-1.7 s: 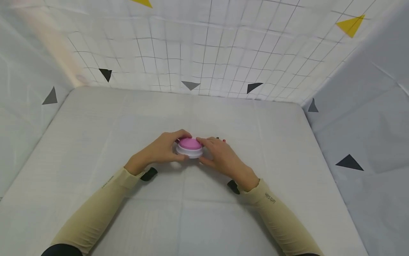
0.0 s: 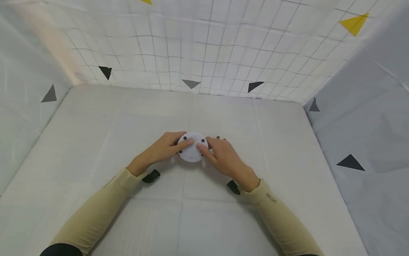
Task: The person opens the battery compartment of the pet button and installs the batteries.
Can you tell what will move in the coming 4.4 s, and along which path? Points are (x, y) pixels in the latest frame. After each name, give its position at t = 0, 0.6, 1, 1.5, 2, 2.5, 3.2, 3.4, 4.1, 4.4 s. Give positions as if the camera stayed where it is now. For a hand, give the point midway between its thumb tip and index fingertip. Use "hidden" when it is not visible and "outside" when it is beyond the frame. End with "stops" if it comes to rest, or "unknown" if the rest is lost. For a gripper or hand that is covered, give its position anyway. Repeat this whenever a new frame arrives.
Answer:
right hand: (205, 149) (206, 148) (205, 146) (200, 145) (198, 152) stops

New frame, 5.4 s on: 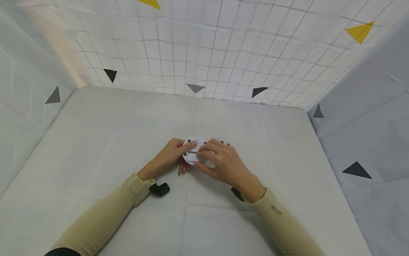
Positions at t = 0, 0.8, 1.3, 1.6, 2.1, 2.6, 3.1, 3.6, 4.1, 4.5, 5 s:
white battery cover: (196, 157) (199, 160) (201, 156) (206, 152) (215, 145) (223, 139) (231, 136) (240, 135) (243, 137) stops
right hand: (201, 161) (202, 161) (207, 158) (212, 153) (221, 147) (229, 142) (236, 138) (246, 137) (249, 139) (250, 140) (249, 134)

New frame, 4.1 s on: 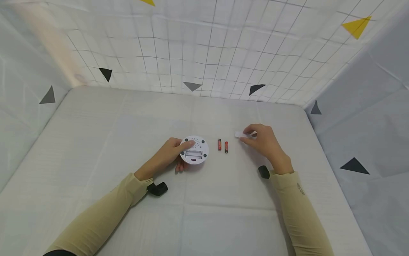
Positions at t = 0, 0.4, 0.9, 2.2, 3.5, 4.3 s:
red and black battery: (226, 147) (226, 147) (226, 147) (226, 147) (231, 140) (216, 144)
right hand: (247, 137) (248, 138) (246, 132) (230, 145) (235, 141) (219, 145)

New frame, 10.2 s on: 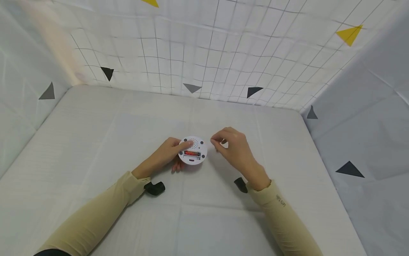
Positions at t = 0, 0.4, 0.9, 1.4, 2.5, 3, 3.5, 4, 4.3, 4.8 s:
right hand: (217, 141) (219, 142) (220, 150) (223, 150) (220, 151) (221, 149) (220, 149) (219, 151) (217, 152) (216, 151)

